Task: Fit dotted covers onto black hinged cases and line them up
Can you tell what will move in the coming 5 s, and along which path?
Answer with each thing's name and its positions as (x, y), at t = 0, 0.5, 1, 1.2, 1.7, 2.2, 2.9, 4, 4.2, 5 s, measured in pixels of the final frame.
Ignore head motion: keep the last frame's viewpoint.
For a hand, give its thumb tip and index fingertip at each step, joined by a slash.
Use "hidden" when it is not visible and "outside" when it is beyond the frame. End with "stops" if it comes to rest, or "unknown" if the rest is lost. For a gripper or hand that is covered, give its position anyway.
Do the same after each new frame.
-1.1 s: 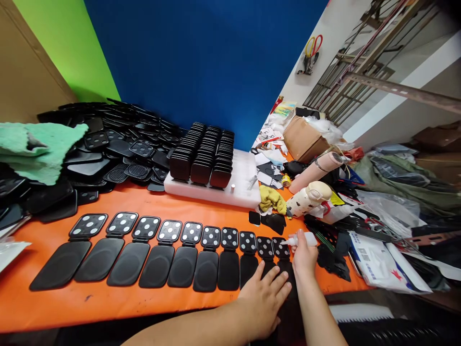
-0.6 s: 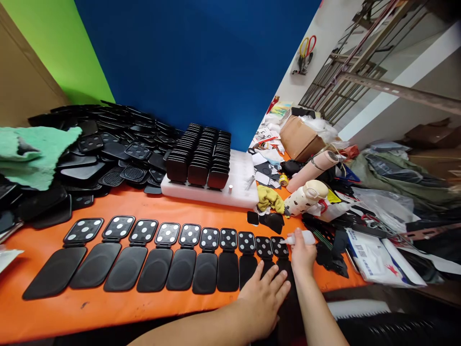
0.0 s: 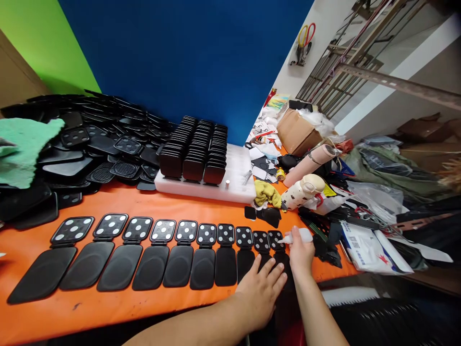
small white glue bottle: (300, 235) (300, 235) (283, 232) (282, 227) (284, 227) (264, 228) (261, 223) (244, 219) (245, 220) (221, 218)
left hand: (284, 304)/(289, 275) (282, 301)/(289, 275) (280, 303)/(288, 275) (280, 304)/(287, 276) (291, 305)/(288, 267) (259, 310)/(263, 279) (259, 307)/(262, 277) (259, 311)/(261, 276) (257, 314)/(258, 277) (200, 290)/(212, 276)
right hand: (294, 227)/(289, 233) (296, 226)/(288, 232) (276, 224)/(271, 233) (278, 220)/(271, 227) (284, 218)/(277, 223) (257, 222)/(255, 227) (256, 215)/(255, 222) (238, 213)/(237, 219) (240, 212)/(235, 219) (214, 213)/(213, 222)

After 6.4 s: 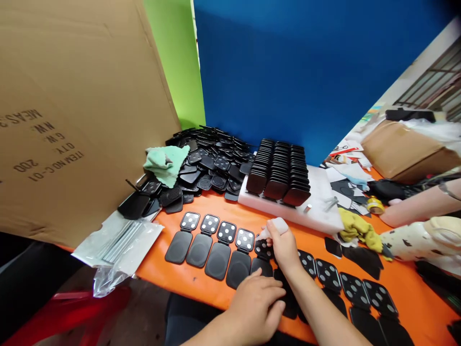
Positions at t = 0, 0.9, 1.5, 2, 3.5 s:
small white glue bottle: (275, 228) (258, 221) (238, 217) (232, 211) (194, 203)
left hand: (280, 306)/(290, 297) (245, 283)/(254, 280) (244, 288)/(253, 281) (226, 272)/(235, 265) (204, 258)/(213, 252)
right hand: (268, 221)/(262, 229) (252, 214)/(247, 222) (230, 214)/(230, 221) (222, 206)/(221, 214) (185, 203)/(188, 208)

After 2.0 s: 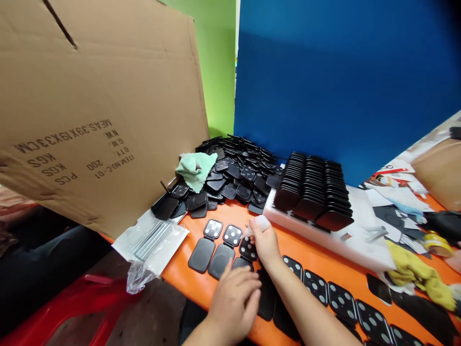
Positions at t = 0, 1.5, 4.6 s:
small white glue bottle: (260, 224) (222, 210) (340, 248)
left hand: (253, 291)/(263, 286) (229, 270)/(239, 265) unknown
right hand: (251, 218)/(248, 225) (214, 209)/(216, 215) outside

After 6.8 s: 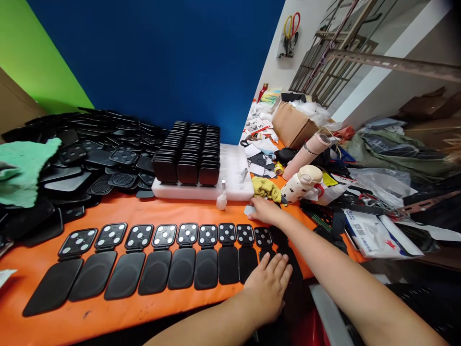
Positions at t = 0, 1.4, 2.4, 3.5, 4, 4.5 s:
black square cover: (250, 210) (263, 237) stops
black square cover: hidden hidden hidden hidden (268, 210) (253, 234)
left hand: (290, 299)/(293, 267) (289, 300)/(293, 267) (289, 299)/(293, 267) outside unknown
right hand: (248, 218)/(250, 206) (269, 234)/(275, 240) (272, 233)/(274, 235) (275, 215)/(274, 210) (271, 209)/(279, 209) (257, 231)/(264, 237)

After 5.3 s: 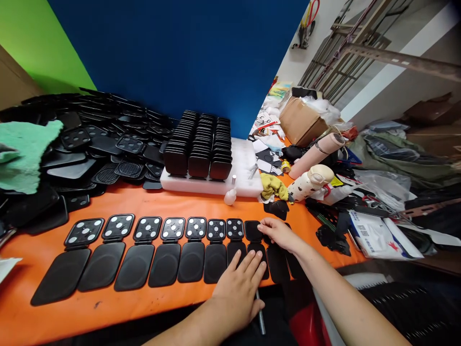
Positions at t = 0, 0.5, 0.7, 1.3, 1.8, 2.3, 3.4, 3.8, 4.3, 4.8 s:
black square cover: hidden hidden hidden hidden hidden hidden (280, 208) (266, 219) (235, 229) (234, 229)
left hand: (270, 302)/(267, 264) (269, 302)/(267, 264) (269, 302)/(268, 264) (269, 303)/(267, 265) (270, 303)/(267, 263) (270, 300)/(265, 264) (267, 298)/(268, 265) (262, 288)/(262, 262) (268, 294)/(262, 262) (266, 292)/(261, 263)
right hand: (257, 226)/(264, 232) (256, 225)/(264, 232) (255, 227)/(264, 232) (252, 226)/(263, 231) (264, 246)/(250, 233) (255, 250)/(247, 237) (283, 208)/(288, 210) (269, 218)/(273, 224) (237, 226)/(246, 232) (237, 224)/(244, 231)

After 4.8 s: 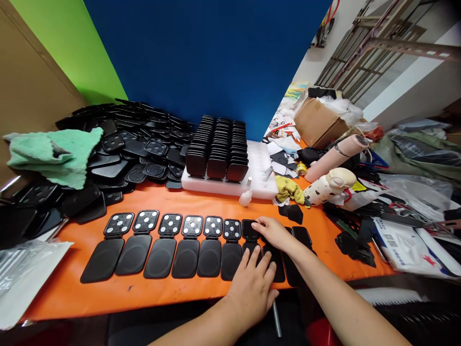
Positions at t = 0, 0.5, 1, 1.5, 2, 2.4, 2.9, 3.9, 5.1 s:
black square cover: hidden hidden hidden hidden hidden hidden (293, 212) (232, 231) (229, 231)
left hand: (283, 293)/(277, 264) (283, 292)/(277, 264) (283, 293)/(277, 264) (283, 293)/(277, 264) (282, 292)/(278, 262) (277, 291)/(279, 263) (267, 288)/(274, 272) (243, 282)/(246, 258) (243, 281)/(246, 258)
right hand: (252, 224)/(260, 231) (251, 222)/(256, 231) (252, 222)/(258, 224) (286, 220)/(279, 218) (261, 241)/(248, 228) (283, 221)/(275, 217) (292, 220)/(293, 210) (232, 221)/(233, 229) (239, 228)/(231, 223)

